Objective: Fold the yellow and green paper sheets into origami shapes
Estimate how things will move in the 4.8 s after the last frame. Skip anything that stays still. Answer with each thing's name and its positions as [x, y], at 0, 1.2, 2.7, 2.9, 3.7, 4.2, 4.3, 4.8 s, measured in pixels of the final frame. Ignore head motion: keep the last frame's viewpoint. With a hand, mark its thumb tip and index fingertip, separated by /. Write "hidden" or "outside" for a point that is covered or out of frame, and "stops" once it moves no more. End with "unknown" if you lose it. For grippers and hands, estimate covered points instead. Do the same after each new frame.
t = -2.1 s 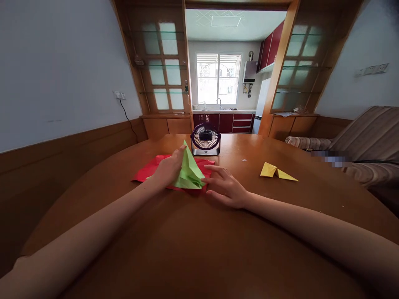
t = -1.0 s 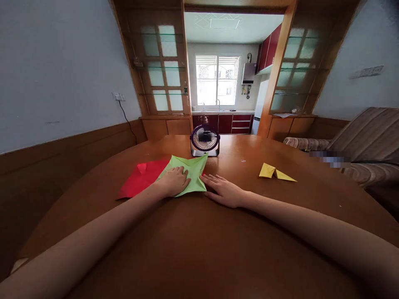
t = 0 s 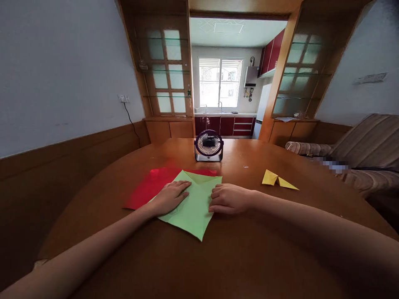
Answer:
yellow paper sheet: [277, 179] [221, 159] [218, 170] [218, 169] [210, 166] [213, 163] [209, 162] [219, 165]
left hand: [190, 192]/[192, 183] [206, 165]/[207, 166] [212, 172]/[209, 158] [206, 165]/[208, 159] [189, 160]/[184, 148] [196, 152]/[197, 148] [190, 149]/[190, 147] [211, 172]/[210, 165]
right hand: [209, 212]/[214, 213] [223, 157]/[226, 164] [211, 160]/[214, 169] [217, 160]/[214, 160] [220, 163]/[219, 157] [224, 160]/[224, 153] [225, 160]/[226, 151] [226, 155]/[230, 144]

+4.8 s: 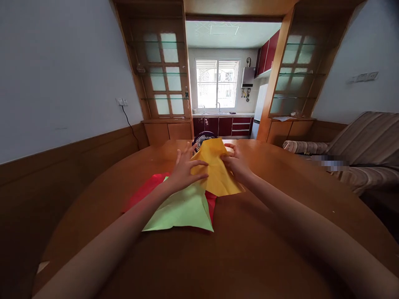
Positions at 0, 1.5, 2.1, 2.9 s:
yellow paper sheet: [215, 167] [203, 168] [187, 174] [179, 188]
left hand: [208, 174]/[206, 167] [201, 165]/[198, 157] [158, 186]/[161, 178] [202, 189]/[208, 186]
right hand: [221, 157]/[225, 146] [209, 163]/[208, 158] [202, 169]/[203, 162] [198, 143]/[189, 136]

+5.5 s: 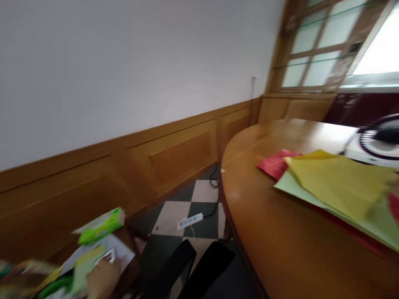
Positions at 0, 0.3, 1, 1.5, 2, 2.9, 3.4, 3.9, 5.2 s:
green paper sheet: [324, 203] [324, 203] [324, 203] [324, 203] [358, 192] [362, 219] [362, 219] [362, 219] [296, 158]
yellow paper sheet: [340, 181] [340, 181] [340, 181] [340, 181] [349, 168] [326, 178] [326, 178] [333, 191] [295, 169]
red paper sheet: [276, 164] [276, 164] [276, 164] [276, 164] [276, 164] [288, 185] [282, 185] [300, 167] [300, 167]

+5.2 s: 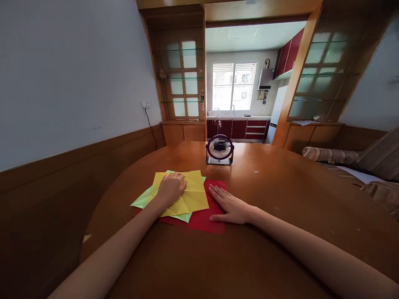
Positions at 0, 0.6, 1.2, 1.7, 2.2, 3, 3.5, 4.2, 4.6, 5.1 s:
green paper sheet: [150, 197] [163, 183] stops
yellow paper sheet: [180, 193] [176, 186] [201, 189] [221, 200] [227, 200] [228, 204] [228, 207] [227, 194] stops
left hand: [186, 182]/[185, 177] [204, 203]/[201, 186] [217, 212]/[220, 212] [212, 234]/[221, 202] [205, 218]/[212, 198] [200, 215]/[207, 190] [207, 225]/[218, 216] [208, 205]/[205, 199] [205, 200]/[198, 178] [232, 204]/[232, 195]
right hand: [210, 222]/[209, 188] [210, 209]/[205, 199] [228, 200]/[218, 199] [244, 209]/[231, 204] [257, 211]/[244, 206] [254, 203]/[243, 202] [257, 214]/[244, 210] [252, 195]/[251, 200] [248, 194]/[246, 180] [250, 199]/[244, 197]

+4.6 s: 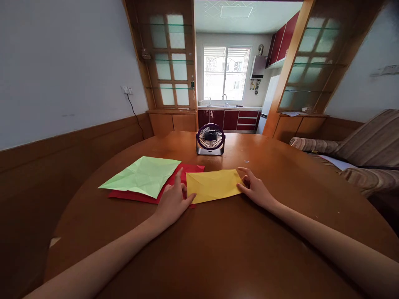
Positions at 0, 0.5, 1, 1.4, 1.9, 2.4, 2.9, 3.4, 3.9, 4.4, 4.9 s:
yellow paper sheet: [214, 185] [217, 186] [215, 187] [215, 188] [216, 187] [216, 187] [217, 188] [220, 198] [221, 197] [222, 196] [213, 202]
left hand: [195, 192]/[187, 169] [222, 195]/[223, 185] [223, 195]/[223, 184] [213, 196]/[212, 181] [215, 197]/[218, 185] [216, 198]/[215, 183] [214, 197]/[211, 182] [215, 204]/[214, 183] [211, 188]/[208, 189] [212, 181]/[211, 184] [214, 179]/[212, 186]
right hand: [238, 184]/[237, 170] [241, 188]/[235, 187] [232, 194]/[223, 183] [231, 195]/[224, 184] [231, 208]/[216, 201] [236, 207]/[227, 203] [245, 192]/[247, 201] [232, 190]/[231, 183] [231, 183]/[231, 177] [226, 175]/[227, 178] [218, 179]/[219, 181]

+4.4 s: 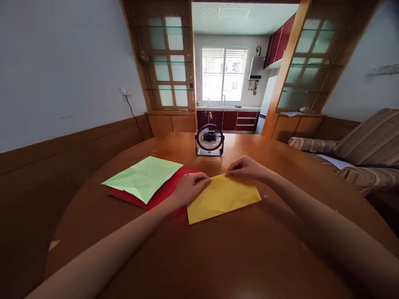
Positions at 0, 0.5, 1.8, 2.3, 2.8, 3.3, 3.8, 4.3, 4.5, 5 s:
yellow paper sheet: [222, 196] [213, 202] [212, 179] [209, 176] [209, 161] [212, 187] [214, 196] [215, 187] [216, 186] [219, 186]
left hand: [211, 181]/[211, 185] [213, 179]/[212, 187] [193, 165]/[181, 172] [193, 163]/[182, 172] [184, 161]/[176, 169] [193, 180]/[192, 175] [217, 202]/[214, 184] [177, 196]/[175, 175] [178, 191]/[176, 174] [207, 208]/[215, 200]
right hand: [225, 176]/[227, 178] [218, 180]/[218, 182] [242, 170]/[236, 167] [237, 169]/[233, 164] [245, 170]/[243, 171] [242, 192]/[239, 194] [226, 199]/[218, 186] [227, 200]/[223, 181] [228, 200]/[224, 181] [233, 196]/[224, 190]

